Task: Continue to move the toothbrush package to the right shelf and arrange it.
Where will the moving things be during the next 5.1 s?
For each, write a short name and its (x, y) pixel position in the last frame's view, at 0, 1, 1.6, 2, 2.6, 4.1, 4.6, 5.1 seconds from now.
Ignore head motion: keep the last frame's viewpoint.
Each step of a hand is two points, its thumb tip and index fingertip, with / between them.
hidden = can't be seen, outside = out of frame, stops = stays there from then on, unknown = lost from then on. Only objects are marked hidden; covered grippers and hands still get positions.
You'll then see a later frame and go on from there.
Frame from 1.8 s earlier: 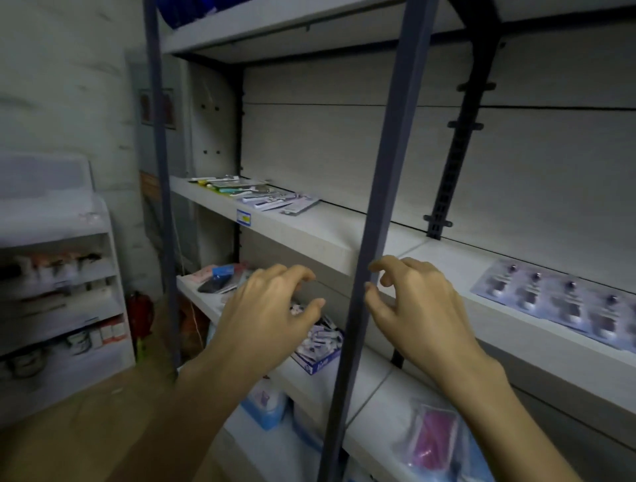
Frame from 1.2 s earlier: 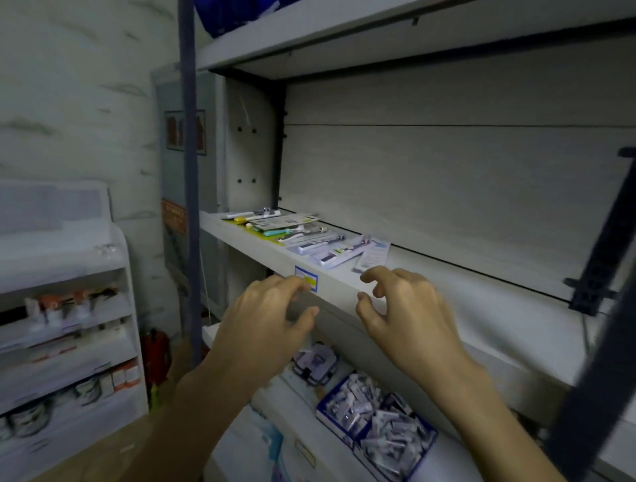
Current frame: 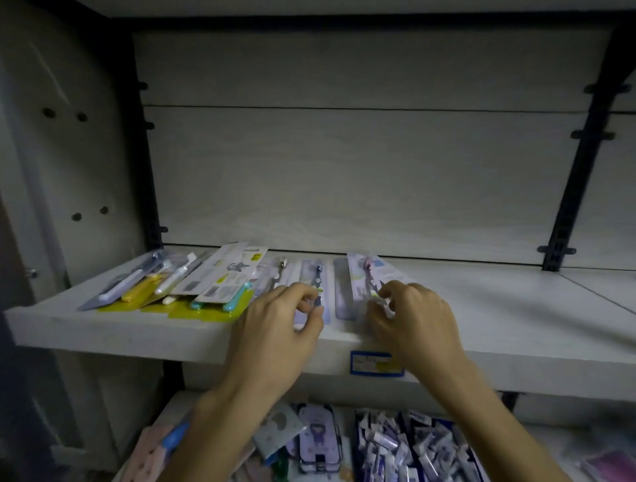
dark blue toothbrush in lilac package: (316, 288) (317, 283) (306, 276) (279, 270) (400, 317) outside outside outside
pink toothbrush in lilac package: (370, 283) (373, 281) (377, 267) (358, 276) (526, 364) outside outside outside
left hand: (321, 304)/(321, 290) (324, 286)/(311, 286) (304, 277)/(295, 283) (270, 307)/(264, 316) (385, 392)/(372, 367) outside outside outside
right hand: (375, 297)/(381, 296) (373, 286)/(385, 298) (375, 278)/(392, 290) (348, 307)/(363, 319) (530, 458)/(551, 468) outside outside outside

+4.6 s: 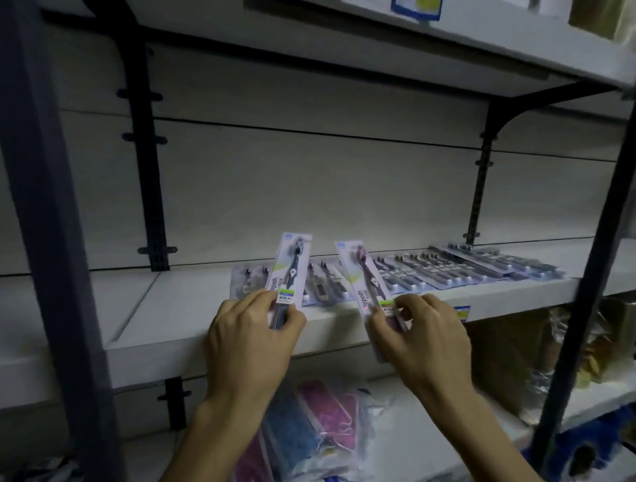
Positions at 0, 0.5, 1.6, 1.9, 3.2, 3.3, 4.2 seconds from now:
dark blue toothbrush in lilac package: (289, 278) (264, 271) (373, 258) (373, 261) (356, 274) stops
pink toothbrush in lilac package: (369, 286) (363, 259) (435, 244) (428, 246) (377, 246) (362, 248) (224, 280)
left hand: (286, 317)/(279, 308) (263, 302)/(251, 294) (372, 268)/(363, 277) (371, 269)/(364, 278) (326, 269)/(313, 273) (308, 270)/(294, 272) (190, 268)/(186, 249)
right hand: (377, 308)/(393, 316) (370, 276)/(388, 288) (441, 256)/(448, 264) (435, 255)/(443, 261) (386, 258)/(393, 257) (372, 259)/(379, 259) (221, 311)/(241, 315)

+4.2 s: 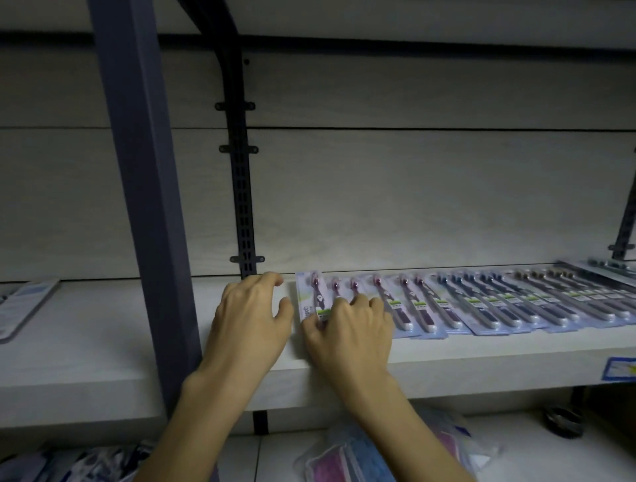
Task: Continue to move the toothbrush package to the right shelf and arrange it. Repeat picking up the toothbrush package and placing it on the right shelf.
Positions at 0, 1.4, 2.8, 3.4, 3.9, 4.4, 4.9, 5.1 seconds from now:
brown toothbrush in greyish package: (22, 306) (22, 306) (22, 306) (10, 303) (28, 302) (31, 300) (25, 291) (13, 281)
left hand: (283, 289)/(278, 268) (320, 408)/(306, 375) outside outside outside outside outside outside
right hand: (313, 338)/(334, 344) (372, 374)/(375, 340) outside outside outside outside outside outside

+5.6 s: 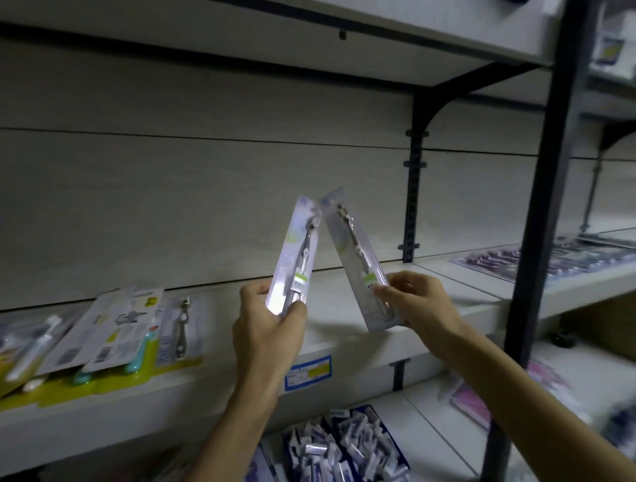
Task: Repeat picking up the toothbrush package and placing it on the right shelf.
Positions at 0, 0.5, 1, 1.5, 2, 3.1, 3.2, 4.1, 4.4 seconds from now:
brown toothbrush in lilac package: (296, 258) (383, 284) (594, 321) outside (632, 262) (615, 234) (615, 233) (596, 232) (598, 231)
brown toothbrush in greyish package: (360, 260) (440, 282) outside outside outside (625, 247) (619, 247) (604, 251) (605, 251)
left hand: (297, 300)/(278, 287) (414, 329)/(378, 314) outside/(631, 364) outside outside outside/(627, 237) outside/(627, 236) (622, 243)/(602, 236) (623, 242)/(603, 235)
right hand: (375, 287)/(375, 285) (466, 323)/(456, 306) outside outside outside outside/(628, 240) (630, 244)/(621, 239) (609, 247)/(602, 249) (610, 247)/(602, 248)

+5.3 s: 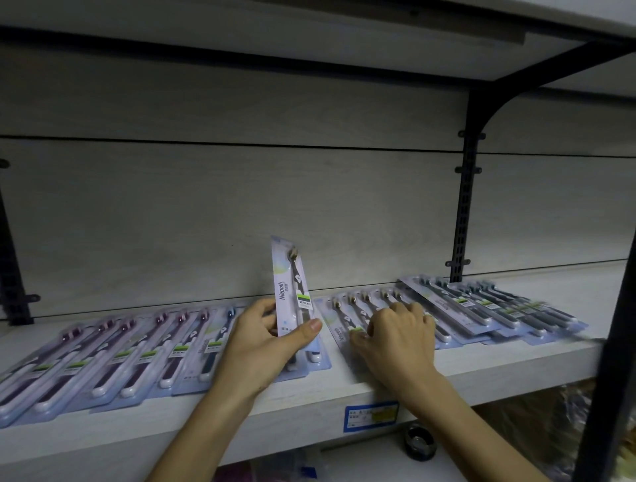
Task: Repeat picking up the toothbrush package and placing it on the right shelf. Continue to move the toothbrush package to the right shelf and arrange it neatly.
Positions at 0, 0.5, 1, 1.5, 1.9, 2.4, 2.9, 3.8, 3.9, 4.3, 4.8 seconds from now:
brown toothbrush in lilac package: (295, 294) (309, 304) (329, 319) (325, 325) (333, 325) (338, 325) (349, 330) (349, 330) (349, 330) hidden hidden
brown toothbrush in greyish package: (347, 325) (351, 324) (364, 326) (364, 326) (364, 326) (364, 326) (364, 326) (364, 326) (364, 326) hidden hidden
left hand: (317, 326)/(302, 303) (333, 327)/(305, 294) (360, 330)/(336, 311) (325, 322)/(326, 326) (325, 317)/(329, 318) (344, 325)/(339, 321) (347, 329)/(343, 326) (232, 379)/(230, 355) (172, 410)/(173, 375) outside unknown
right hand: (354, 325)/(373, 337) (357, 321)/(379, 334) (354, 324)/(375, 334) (358, 322)/(374, 332) (358, 322)/(374, 333) (360, 321)/(373, 329) (369, 322)/(378, 330) (279, 366)/(284, 352) (224, 385)/(232, 367) outside unknown

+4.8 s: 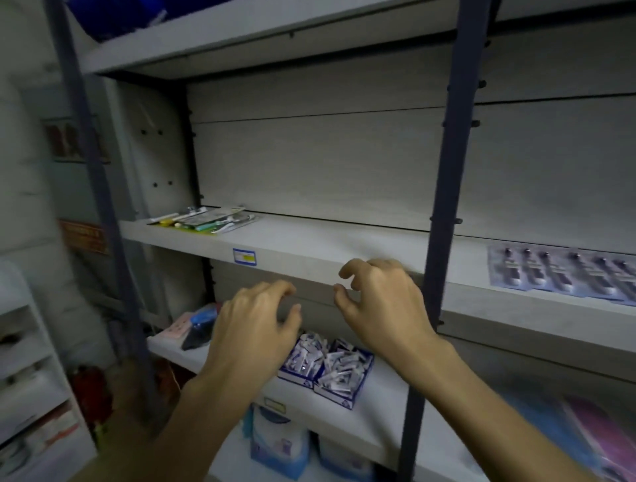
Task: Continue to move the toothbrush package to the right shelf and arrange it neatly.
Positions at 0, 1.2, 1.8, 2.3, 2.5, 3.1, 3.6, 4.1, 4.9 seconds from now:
blue toothbrush in lilac package: (167, 217) (167, 217) (167, 217) (167, 217) (167, 217) (170, 211) (170, 213) (164, 202) (176, 188)
Jingpai toothbrush in grey and yellow package: hidden (210, 216) (210, 216) (208, 214) (212, 212) (227, 207) (231, 213) (233, 217) (246, 193)
left hand: (298, 301)/(294, 288) (174, 215)/(179, 211) (171, 212)/(173, 212) (166, 210)/(170, 209) (165, 211)/(168, 208) (160, 212)/(162, 208) (159, 211)/(156, 214) (149, 205)/(149, 205) (160, 204)/(160, 196)
right hand: (337, 277)/(338, 259) (196, 212)/(204, 209) (171, 220)/(192, 216) (175, 216)/(193, 220) (187, 218)/(196, 222) (203, 206)/(209, 196) (210, 211)/(215, 204) (203, 207)/(219, 207) (216, 205)/(227, 199)

